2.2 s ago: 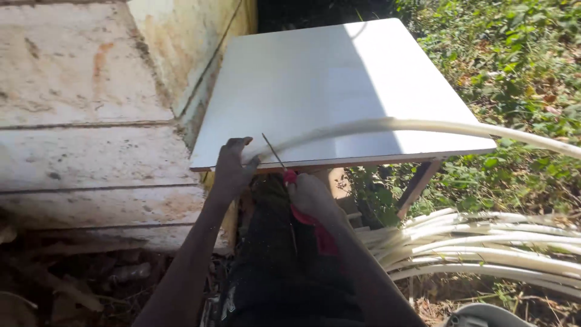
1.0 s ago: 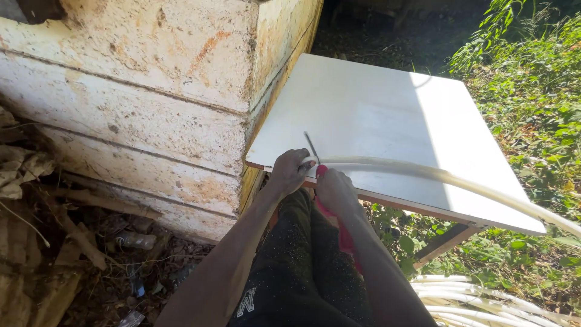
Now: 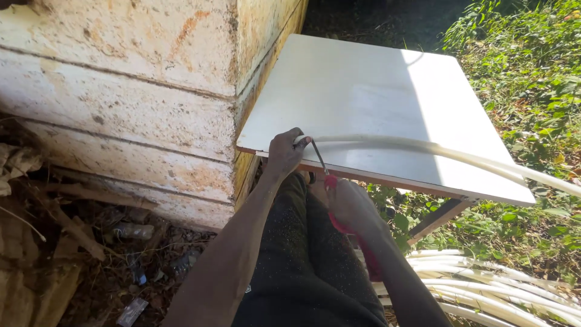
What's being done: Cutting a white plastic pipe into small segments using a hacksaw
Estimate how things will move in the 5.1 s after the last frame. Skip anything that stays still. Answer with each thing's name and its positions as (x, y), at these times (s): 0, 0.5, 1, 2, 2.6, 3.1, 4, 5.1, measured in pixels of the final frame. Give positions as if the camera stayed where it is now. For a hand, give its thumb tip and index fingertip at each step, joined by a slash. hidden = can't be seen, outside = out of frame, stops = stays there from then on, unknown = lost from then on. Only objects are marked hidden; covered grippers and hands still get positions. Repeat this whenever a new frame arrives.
long white plastic pipe: (436, 149) (432, 146) (430, 134) (419, 122) (414, 134) (415, 125) (415, 135) (399, 145)
hacksaw blade with red cloth handle: (330, 181) (322, 166) (316, 167) (304, 171) (299, 173) (293, 156) (295, 161) (290, 173)
left hand: (310, 136)/(305, 143) (310, 137)/(305, 144) (290, 132)/(290, 139) (276, 135)/(277, 136) (279, 134)/(279, 136) (284, 134)/(279, 139) (285, 133)/(278, 138) (257, 121)/(255, 134)
right hand: (325, 195)/(333, 204) (316, 177)/(321, 186) (313, 178)/(319, 186) (304, 178)/(314, 187) (301, 185)/(307, 193) (294, 163)/(298, 172) (296, 168)/(302, 177) (291, 180)/(296, 189)

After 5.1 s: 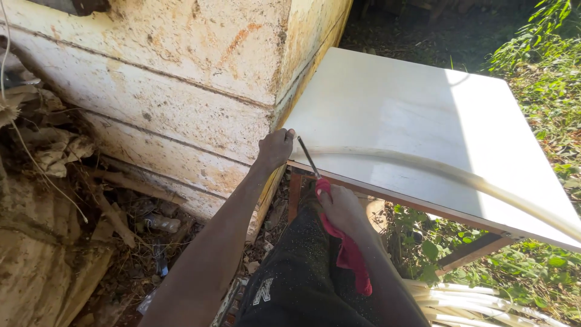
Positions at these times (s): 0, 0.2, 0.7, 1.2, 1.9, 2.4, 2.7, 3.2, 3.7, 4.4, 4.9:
long white plastic pipe: (440, 167) (443, 169) (450, 173) (465, 175) (464, 168) (462, 167) (461, 163) (461, 163) (459, 162) (459, 161) (461, 170)
hacksaw blade with red cloth handle: (322, 184) (376, 166) (407, 156) (419, 153) (421, 152) (421, 151) (378, 169) (350, 176) stops
left hand: (293, 129)/(289, 142) (307, 154)/(298, 143) (311, 156)/(307, 145) (320, 138)/(318, 137) (330, 153)/(328, 139) (330, 155)/(329, 142) (331, 156)/(334, 145) (330, 157)/(334, 151) (330, 158)/(333, 150) (329, 157)/(333, 153) (334, 158)/(336, 155)
right hand: (323, 192)/(326, 201) (370, 173)/(376, 163) (403, 165)/(405, 155) (417, 164)/(420, 153) (421, 162)/(423, 152) (422, 162)/(423, 154) (370, 182)/(374, 187) (349, 183)/(355, 191) stops

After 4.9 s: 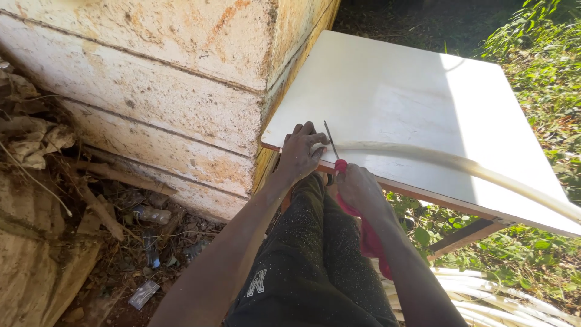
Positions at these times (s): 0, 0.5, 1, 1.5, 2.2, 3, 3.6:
long white plastic pipe: (452, 161) (455, 160) (456, 157) (456, 160) (456, 157) (460, 159) (464, 172)
hacksaw blade with red cloth handle: (340, 165) (336, 157) (346, 170) (343, 171) (342, 160) (345, 153) (354, 172)
left hand: (325, 149)/(327, 146) (326, 151)/(328, 148) (326, 152)/(328, 148) (327, 153)/(328, 149) (328, 152)/(330, 148) (334, 153)/(335, 150) (337, 155)/(340, 151)
right hand: (341, 176)/(344, 182) (333, 167)/(337, 173) (344, 174)/(350, 182) (339, 181)/(347, 188) (338, 169)/(345, 178) (340, 159)/(347, 169) (356, 175)/(361, 194)

